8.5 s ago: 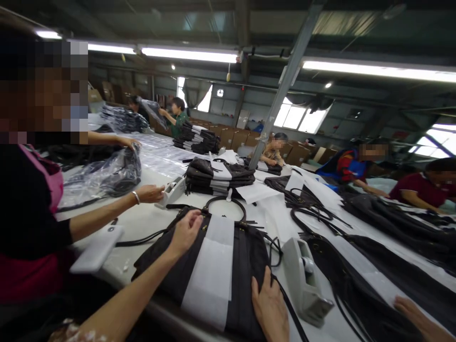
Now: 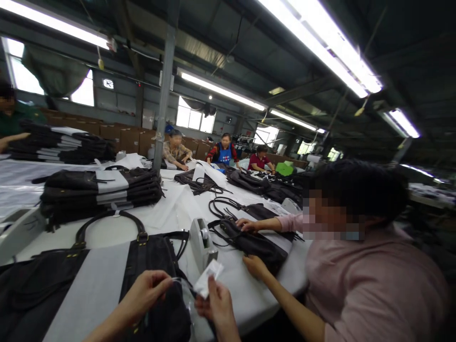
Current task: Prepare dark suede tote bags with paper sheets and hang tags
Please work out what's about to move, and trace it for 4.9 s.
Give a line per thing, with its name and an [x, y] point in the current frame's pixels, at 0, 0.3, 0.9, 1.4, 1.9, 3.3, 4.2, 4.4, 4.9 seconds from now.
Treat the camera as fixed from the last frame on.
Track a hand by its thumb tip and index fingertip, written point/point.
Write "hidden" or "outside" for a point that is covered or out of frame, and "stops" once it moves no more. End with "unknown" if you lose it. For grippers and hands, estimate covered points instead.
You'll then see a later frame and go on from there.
white hang tag: [208, 278] [201, 286] hidden hidden [98, 273] hidden [81, 258] stops
left hand: [176, 279]/[170, 294] [186, 291]/[175, 302] [134, 236]/[126, 249] [78, 232]/[66, 243] [71, 237]/[77, 240] [61, 226]/[65, 230] [69, 230]/[70, 233] [70, 228]/[67, 236] [72, 232]/[74, 238]
right hand: [207, 277]/[204, 287] [173, 294]/[174, 274] [149, 246]/[143, 251] [92, 227]/[88, 234] [86, 233]/[83, 239] [69, 232]/[64, 236] [71, 232]/[67, 238] [71, 233]/[68, 238] [73, 229]/[69, 233]

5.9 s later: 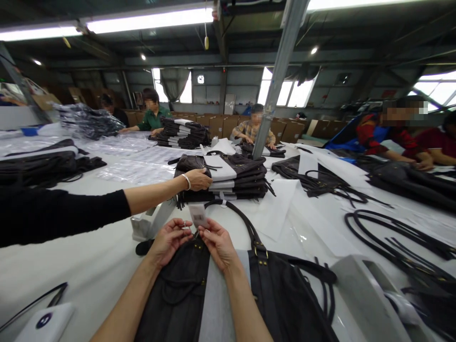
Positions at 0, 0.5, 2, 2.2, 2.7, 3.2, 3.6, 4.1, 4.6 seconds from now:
white hang tag: [198, 216] [193, 236] [174, 302] [187, 297] [196, 277] [204, 262] [203, 261] [206, 262] [211, 263]
white paper sheet: [224, 299] [224, 299] [220, 305] [218, 313] [220, 317] [220, 311] [219, 312] [220, 311] [217, 308]
left hand: [187, 230]/[182, 224] [194, 231]/[184, 211] [177, 287]/[168, 281] [186, 290]/[177, 280] [229, 286]/[226, 280] [214, 261]/[209, 262] [204, 262]/[204, 261] [205, 258]/[204, 263] unknown
right hand: [204, 230]/[205, 222] [198, 234]/[195, 234] [236, 288]/[242, 293] [236, 288]/[231, 287] [238, 293]/[232, 280] [235, 286]/[232, 282] stops

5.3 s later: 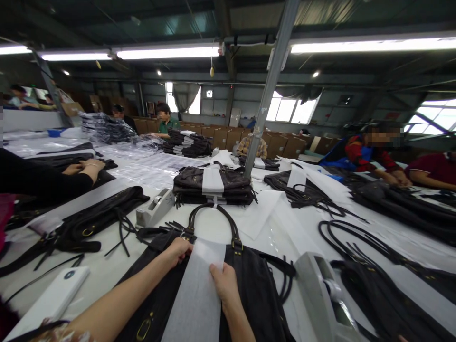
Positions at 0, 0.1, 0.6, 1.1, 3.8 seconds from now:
dark suede tote bag: [199, 296] [199, 296] [199, 296] [199, 296] [183, 336]
white paper sheet: [198, 290] [198, 290] [198, 291] [198, 294] [205, 324]
left hand: [196, 242]/[192, 250] [196, 243]/[192, 249] [192, 246]/[188, 249] [196, 244]/[190, 251] [230, 306]/[222, 303]
right hand: [213, 265]/[210, 264] [213, 265]/[210, 264] [213, 266]/[210, 264] [212, 267]/[213, 267] outside

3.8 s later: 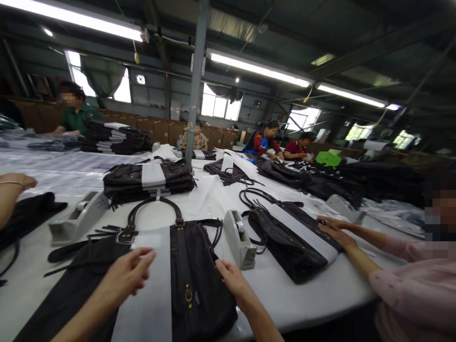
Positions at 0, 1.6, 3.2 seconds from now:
dark suede tote bag: [139, 290] [172, 258] [151, 273]
left hand: [171, 247]/[168, 253] [185, 237]/[184, 229] [208, 252]/[205, 239]
right hand: [215, 259]/[211, 269] [193, 228]/[193, 232] unknown

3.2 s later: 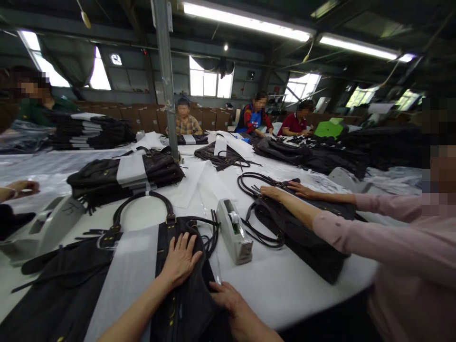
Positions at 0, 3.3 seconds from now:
dark suede tote bag: [125, 290] [109, 314]
white paper sheet: [127, 280] [137, 290]
left hand: [198, 251]/[195, 236] outside

